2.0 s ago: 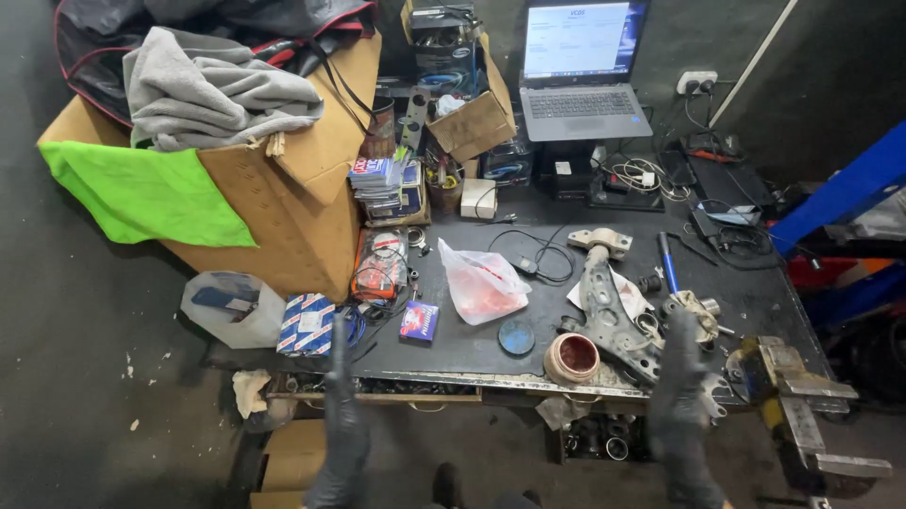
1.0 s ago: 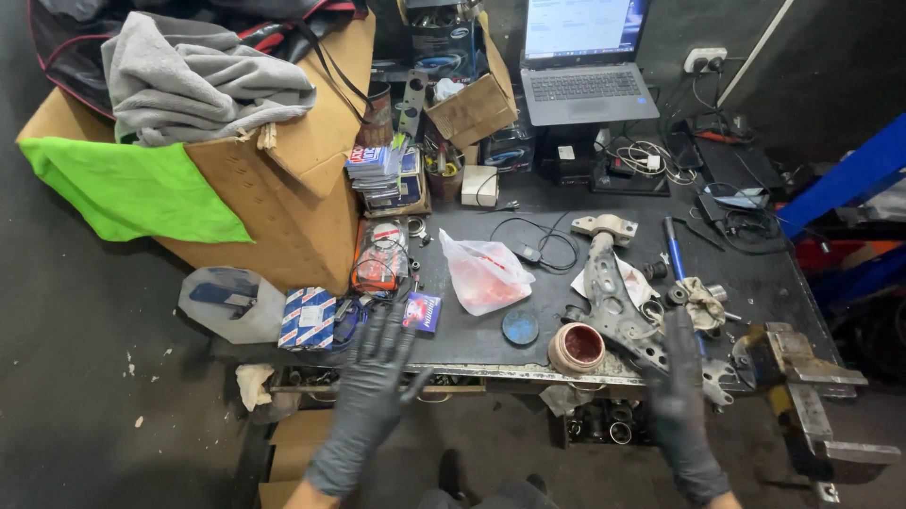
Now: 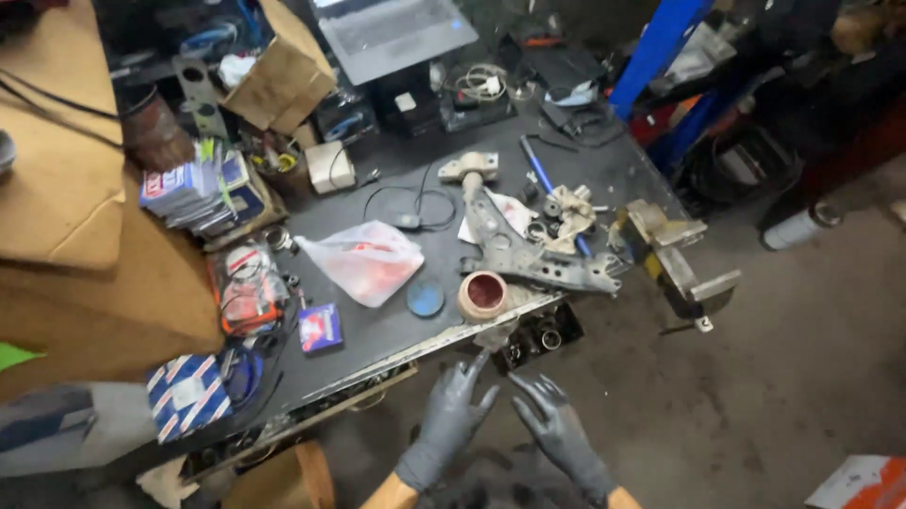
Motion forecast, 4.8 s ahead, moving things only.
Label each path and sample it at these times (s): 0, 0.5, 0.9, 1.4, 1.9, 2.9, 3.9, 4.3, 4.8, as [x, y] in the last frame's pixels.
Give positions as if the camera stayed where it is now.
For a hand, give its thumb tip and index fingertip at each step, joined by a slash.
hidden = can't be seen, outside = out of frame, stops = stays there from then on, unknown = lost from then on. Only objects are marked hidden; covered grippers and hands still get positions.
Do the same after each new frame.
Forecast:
grey metal control arm: [501, 246] [501, 246] [501, 246] [503, 252] [512, 225] [561, 209] [582, 210] [587, 218] [570, 226]
left hand: [497, 384]/[486, 348] [605, 372]/[588, 334] [527, 338]/[479, 330] [520, 330]/[500, 316] [519, 316]/[521, 321] [512, 293]/[490, 290] [594, 219]/[572, 200] [600, 221]/[568, 204] [562, 176]/[596, 181]
right hand: [515, 400]/[511, 374] [636, 377]/[621, 360] [549, 271]/[543, 259] [493, 243]/[516, 235] [502, 213]/[498, 206] [562, 203]/[557, 206] [580, 194]/[571, 199] [571, 206]/[575, 214] [569, 205]/[561, 218]

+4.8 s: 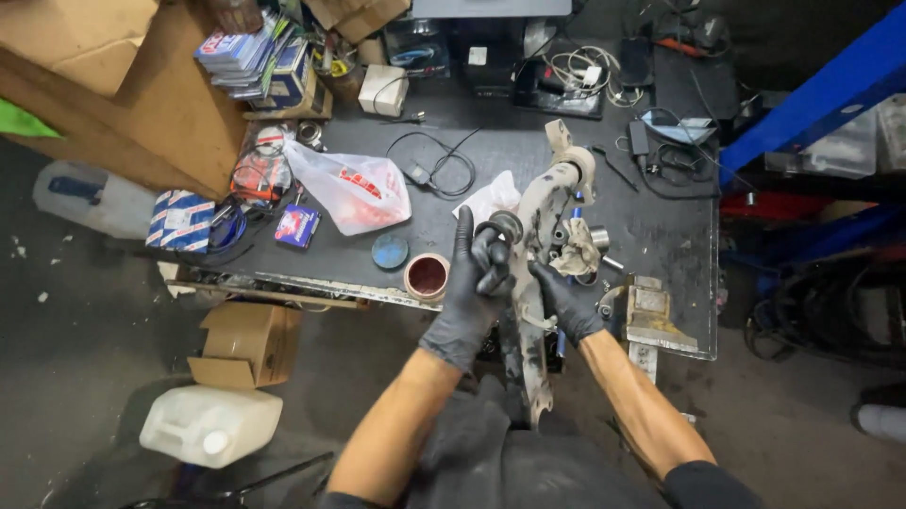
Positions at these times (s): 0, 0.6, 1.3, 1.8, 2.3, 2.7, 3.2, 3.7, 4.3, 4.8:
grey metal control arm: [525, 269] [502, 273] [509, 262] [517, 261] [515, 264] [524, 267] [536, 275] [623, 307] [589, 254] [577, 264]
dirty beige rag: [576, 249] [576, 249] [576, 249] [576, 249] [576, 249] [576, 249] [576, 249] [568, 251] [556, 255] [532, 251]
left hand: [471, 213]/[510, 237] [475, 269]/[463, 248] [467, 217]/[492, 243] [530, 276]/[508, 254] [508, 274]/[473, 226] [518, 275]/[505, 229] [514, 300]/[511, 261] [584, 252]/[572, 245] [558, 229]/[546, 225] [526, 253]/[506, 237]
right hand: [529, 247]/[530, 256] [498, 255]/[507, 257] [508, 253]/[509, 254] [523, 256]/[522, 252] [506, 250]/[523, 243] [528, 243]/[521, 255] [562, 265]/[548, 276] [631, 295]/[625, 296] [590, 225]/[587, 248] [568, 251]/[581, 267]

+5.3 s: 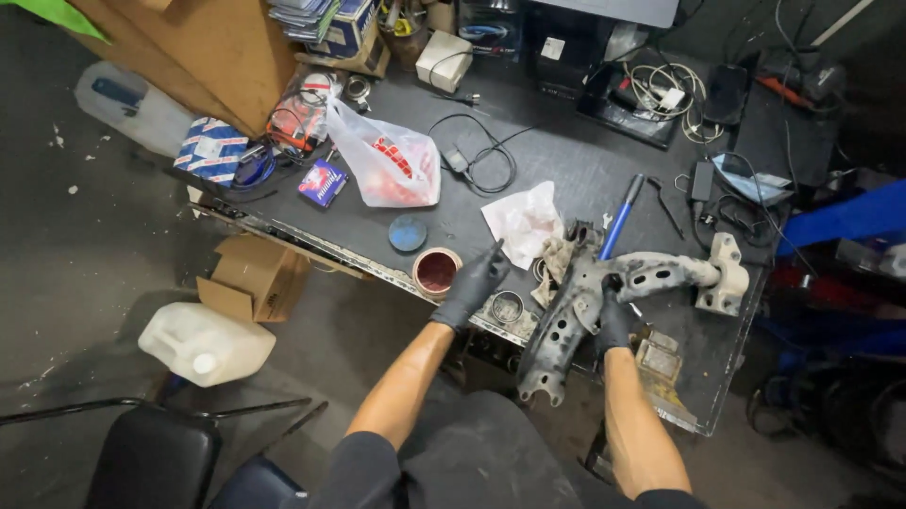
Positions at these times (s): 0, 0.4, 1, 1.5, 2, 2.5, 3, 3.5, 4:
translucent plastic bag: [389, 163] [373, 158] [376, 176] [385, 178] [410, 150] [403, 145] [409, 158] stops
white and red printed plastic packet: [395, 163] [395, 163] [375, 168] [383, 146] [418, 81] [461, 138] [428, 141] [444, 172] [487, 204]
left hand: [507, 265]/[499, 246] [415, 172]/[409, 162] [361, 146]/[361, 154] [368, 123]/[371, 138] [375, 142]/[387, 125] [356, 78]/[368, 63] [414, 108]/[410, 107] [424, 131]/[420, 117] [454, 197]/[453, 190]
right hand: [607, 282]/[604, 311] [537, 261]/[547, 251] [374, 157]/[377, 148] [380, 139]/[384, 135] [422, 75]/[432, 81] [442, 87]/[444, 85] [453, 117]/[453, 114] [461, 160]/[478, 142] [487, 186]/[505, 181]

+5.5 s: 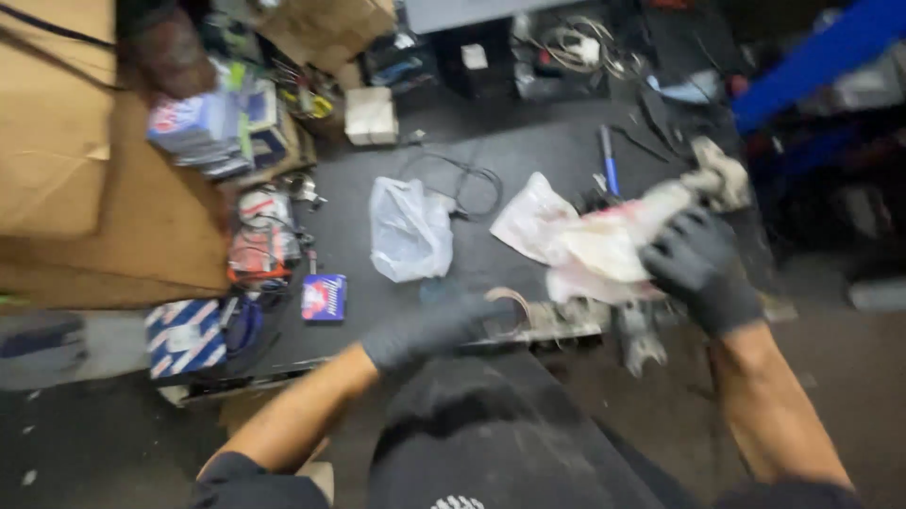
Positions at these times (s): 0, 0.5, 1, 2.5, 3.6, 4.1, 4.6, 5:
white and red printed plastic packet: [606, 254] [573, 315] [530, 317] [505, 380] [510, 341] [519, 305] [512, 328] [512, 329]
left hand: [522, 318]/[530, 310] [561, 295]/[562, 284] [546, 289]/[550, 278] [530, 339]/[527, 330] [520, 313]/[513, 305] [545, 302]/[520, 278] [512, 283]/[508, 293] [506, 274]/[499, 278]
right hand: [636, 247]/[645, 257] [582, 307]/[583, 274] [550, 280]/[552, 270] [534, 337]/[532, 339] [540, 336]/[535, 320] [534, 286]/[537, 271] [516, 321]/[515, 294] [523, 314]/[512, 301]

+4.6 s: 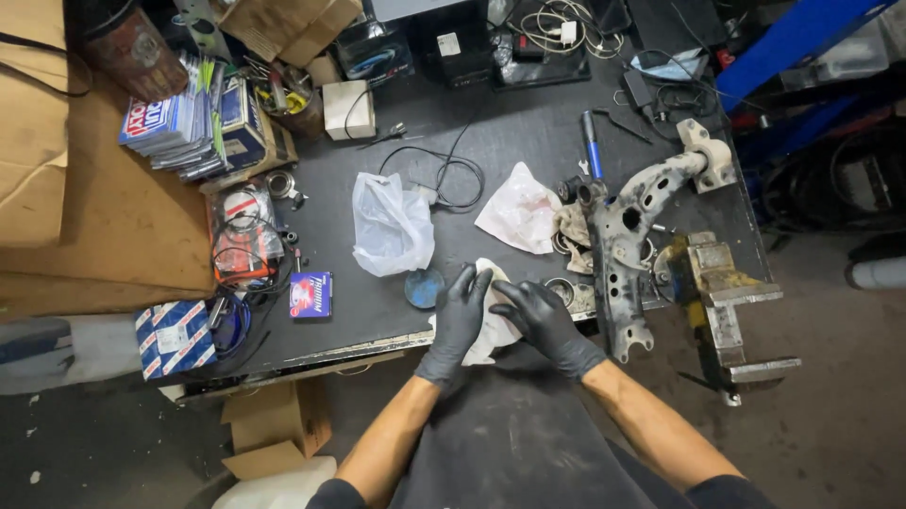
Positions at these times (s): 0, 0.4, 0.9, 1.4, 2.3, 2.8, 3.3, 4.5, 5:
white and red printed plastic packet: [490, 314] [494, 315] [498, 324] [505, 303] [505, 301] [505, 300] [509, 275] [503, 283] [488, 274]
left hand: [489, 269]/[486, 279] [486, 260]/[481, 264] [493, 265]/[493, 273] [518, 268]/[496, 265] [508, 253]/[503, 261] [504, 253]/[499, 254] [478, 256]/[491, 245] [502, 253]/[506, 249] [477, 222]/[479, 220]
right hand: [493, 306]/[490, 280] [503, 300]/[491, 287] [504, 311]/[497, 298] [519, 304]/[516, 288] [508, 307]/[506, 299] [515, 318]/[511, 305] [538, 268]/[530, 252] [524, 274]/[519, 257] [518, 270]/[513, 265]

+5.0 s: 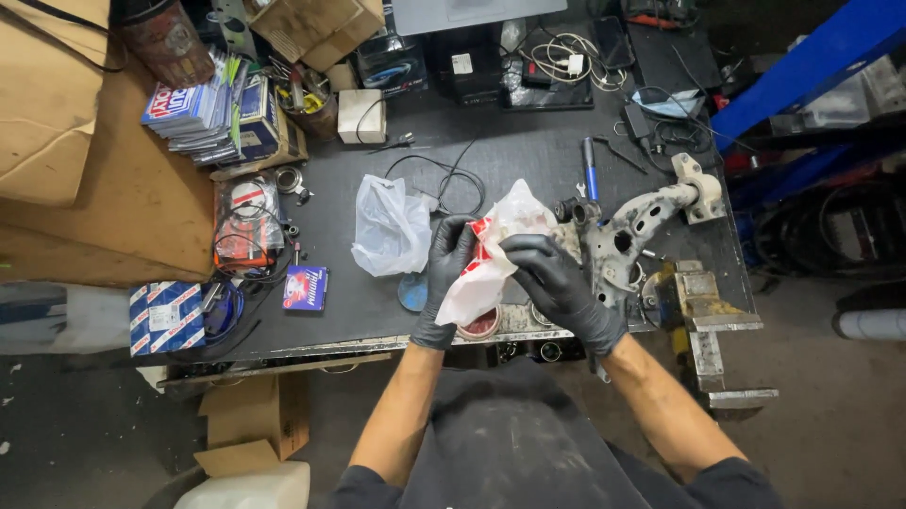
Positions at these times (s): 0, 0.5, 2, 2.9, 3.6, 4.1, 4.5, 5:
white and red printed plastic packet: [481, 271] [470, 276] [496, 315] [510, 358] [498, 317] [516, 381] [522, 418] [519, 428]
left hand: [475, 222]/[477, 221] [462, 208]/[463, 231] [501, 310]/[495, 294] [507, 360]/[520, 334] [490, 297]/[495, 272] [503, 371]/[515, 353] [503, 417]/[496, 419] [470, 433]/[467, 422]
right hand: [510, 267]/[505, 262] [492, 268]/[484, 266] [506, 304]/[505, 292] [530, 329]/[528, 321] [508, 300]/[506, 292] [536, 351]/[527, 357] [530, 374]/[533, 396] [529, 408]/[547, 410]

